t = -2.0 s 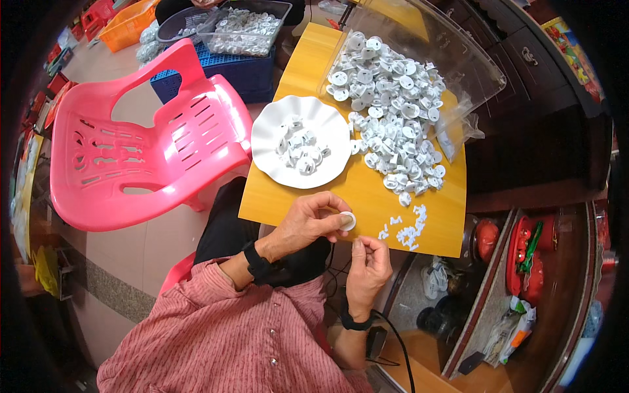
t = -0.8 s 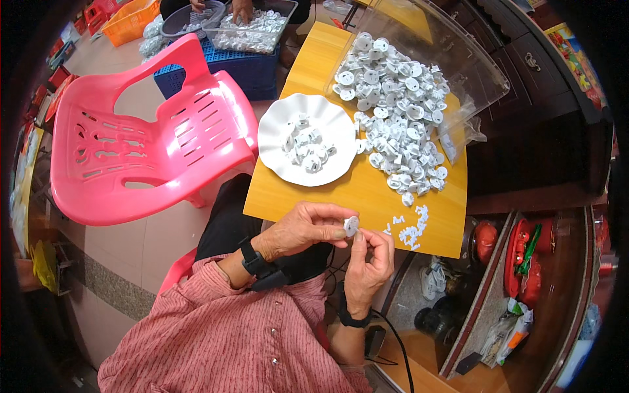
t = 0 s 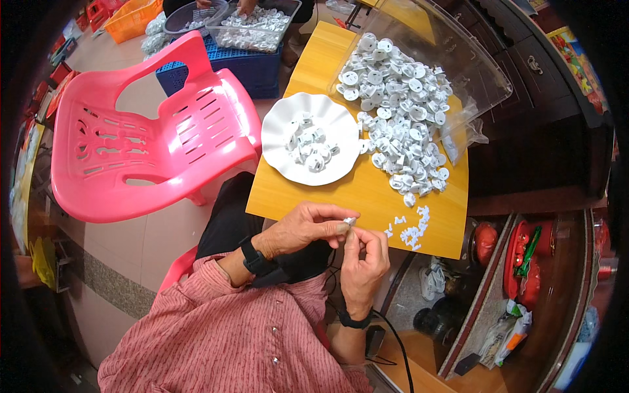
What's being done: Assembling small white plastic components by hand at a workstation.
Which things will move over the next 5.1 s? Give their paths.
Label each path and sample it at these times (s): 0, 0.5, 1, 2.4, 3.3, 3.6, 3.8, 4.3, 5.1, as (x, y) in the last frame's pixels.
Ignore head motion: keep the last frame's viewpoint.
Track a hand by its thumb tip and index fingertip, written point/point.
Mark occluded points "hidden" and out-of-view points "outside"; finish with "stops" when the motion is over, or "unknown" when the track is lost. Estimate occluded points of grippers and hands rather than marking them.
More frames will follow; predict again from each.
white round plastic disc: (350, 222) (348, 222) hidden (292, 107) stops
white round plastic disc: hidden hidden hidden hidden (343, 191) (342, 191) (341, 194) (339, 203) (356, 220)
left hand: (343, 225)/(356, 216) (342, 224)/(354, 217) (331, 182)/(336, 161) (368, 176)/(371, 167) (337, 195)/(350, 182) (331, 190)/(350, 178) (344, 199)/(354, 187) (341, 212)/(346, 196) (349, 217)/(360, 206)
right hand: (351, 233)/(356, 233) (349, 234)/(354, 233) (367, 224)/(370, 219) (403, 229)/(408, 218) (400, 236)/(403, 230) (401, 242)/(405, 237) (391, 246)/(396, 237) (378, 243)/(385, 230) (381, 239)/(385, 240)

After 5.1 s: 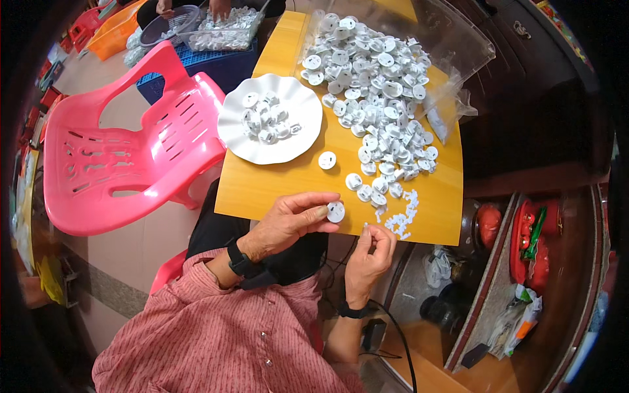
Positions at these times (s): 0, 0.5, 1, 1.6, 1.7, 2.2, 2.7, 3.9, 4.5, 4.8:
white round plastic disc: (335, 211) (350, 212) (354, 216) (358, 222) (357, 224) (334, 216) (298, 167) (282, 143) stops
white round plastic disc: (327, 160) (327, 160) (327, 160) (327, 160) (327, 160) (327, 160) (327, 160) (323, 174) (332, 202) (332, 212)
tiny white plastic pin: hidden hidden hidden hidden hidden hidden hidden (362, 224) (352, 228) (345, 230)
left hand: (322, 209)/(336, 197) (337, 216)/(350, 200) (345, 221)/(356, 207) (350, 228)/(362, 216) (349, 224)/(361, 214) (331, 224)/(343, 211) (293, 171)/(301, 152) (319, 187)/(331, 177) (327, 211)/(339, 195) (325, 222)/(339, 196)
right hand: (364, 230)/(369, 231) (357, 223)/(361, 223) (359, 225)/(367, 223) (362, 232)/(368, 230) (362, 233)/(368, 232) (339, 225)/(344, 225) (361, 231)/(365, 229) (359, 239)/(367, 225) (357, 240)/(361, 238) (348, 235)/(352, 234)

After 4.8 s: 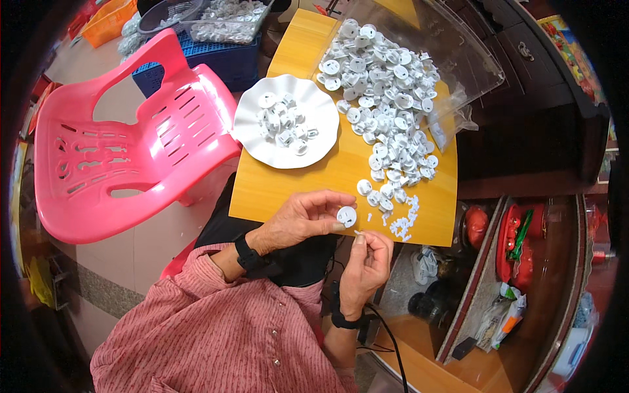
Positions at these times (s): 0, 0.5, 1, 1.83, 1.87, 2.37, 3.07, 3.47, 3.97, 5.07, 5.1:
white round plastic disc: (346, 216) (346, 223) (343, 226) (336, 229) (335, 229) (296, 154) hidden hidden hidden hidden hidden
white round plastic disc: (365, 187) (365, 187) (365, 187) (365, 187) (365, 187) (365, 187) hidden hidden (349, 198) (345, 218) (345, 218)
tiny white plastic pin: (370, 217) (370, 217) (370, 217) (370, 217) (370, 217) (370, 217) hidden hidden (363, 232) (350, 226) (350, 226)
left hand: (340, 226)/(353, 201) (340, 233)/(353, 210) (340, 236)/(351, 214) (333, 240)/(346, 220) (332, 240)/(345, 220) (283, 162)/(298, 143) (357, 206)/(369, 192) (343, 207)/(350, 197) (345, 202)/(349, 193) (334, 207)/(348, 211) (334, 207)/(348, 212)
right hand: (359, 237)/(363, 236) (355, 231)/(357, 230) (351, 230)/(355, 233) (345, 232)/(350, 232) (344, 232)/(349, 231) (367, 232)/(375, 220) (357, 235)/(366, 220) (353, 239)/(359, 230) (361, 237)/(366, 226) (351, 226)/(353, 226) (350, 226)/(354, 227)

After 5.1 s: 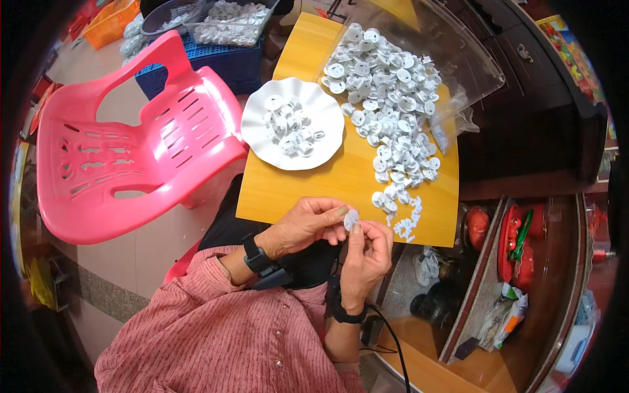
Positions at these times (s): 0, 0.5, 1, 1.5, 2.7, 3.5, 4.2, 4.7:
white round plastic disc: (351, 219) (350, 223) (347, 224) (343, 228) (318, 134) hidden hidden hidden
white round plastic disc: (378, 198) (378, 198) (378, 198) (378, 198) (378, 198) (368, 203) (358, 208) (353, 216)
tiny white plastic pin: hidden hidden hidden hidden (387, 218) (378, 224) (370, 229) (360, 224)
left hand: (340, 208)/(353, 212) (344, 210)/(354, 219) (344, 210)/(353, 220) (344, 214)/(349, 224) (320, 140)/(320, 125) (368, 211)/(374, 203) (349, 199)/(362, 197) (341, 205)/(357, 205)
right hand: (356, 226)/(359, 227) (356, 229)/(359, 228) (353, 226)/(358, 225) (352, 228)/(358, 227) (384, 236)/(390, 226) (373, 241)/(379, 228) (370, 237)/(376, 235) (361, 228)/(368, 228)

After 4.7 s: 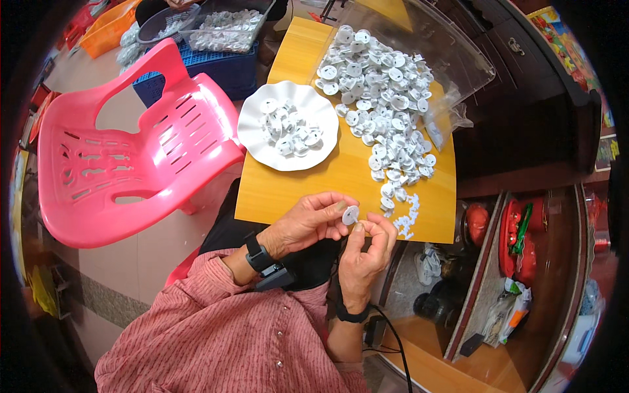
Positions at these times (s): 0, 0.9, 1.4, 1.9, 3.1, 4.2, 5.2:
white round plastic disc: (350, 214) (348, 218) (346, 222) (328, 177) hidden hidden hidden
white round plastic disc: (387, 203) (387, 203) (387, 203) (387, 203) (348, 183) (343, 202) (336, 197)
left hand: (338, 204)/(353, 204) (341, 208)/(350, 211) (346, 210)/(350, 215) (325, 179)/(326, 172) (348, 199)/(357, 184) (348, 204)/(349, 199) (328, 190)/(340, 187)
right hand: (358, 226)/(365, 226) (352, 225)/(360, 221) (350, 225)/(356, 224) (362, 223)/(367, 216) (372, 233)/(374, 218) (363, 234)/(367, 231) (362, 238)/(364, 222)

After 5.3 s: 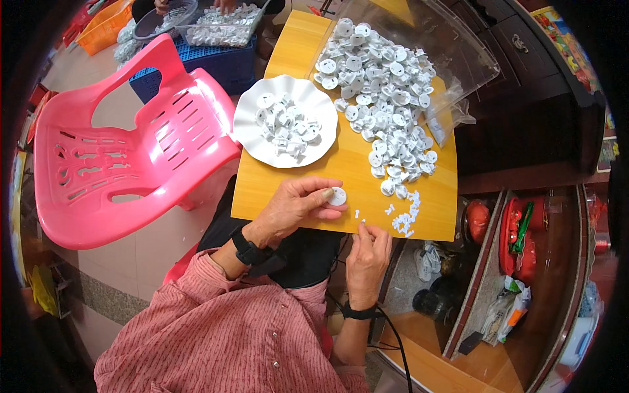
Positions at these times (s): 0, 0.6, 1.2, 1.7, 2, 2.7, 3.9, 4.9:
white round plastic disc: (336, 196) (343, 207) (347, 214) (346, 214) (347, 217) (348, 217) hidden hidden
white round plastic disc: (387, 187) (387, 187) (387, 187) (387, 187) (387, 187) (387, 187) hidden (348, 204)
tiny white plastic pin: (357, 213) (357, 213) (357, 213) (357, 213) (357, 213) (357, 213) hidden (363, 228)
left hand: (328, 190)/(339, 184) (334, 200)/(344, 194) (337, 209)/(345, 204) (337, 209)/(344, 205) (339, 212)/(346, 207) (344, 218)/(348, 212) (384, 197)/(396, 188) (336, 193)/(351, 193)
right hand: (359, 237)/(363, 224) (358, 230)/(362, 229) (353, 223)/(357, 222) (353, 224)/(357, 224) (350, 226)/(356, 226) (349, 225)/(354, 224) (356, 237)/(358, 220) (365, 228)/(365, 217)

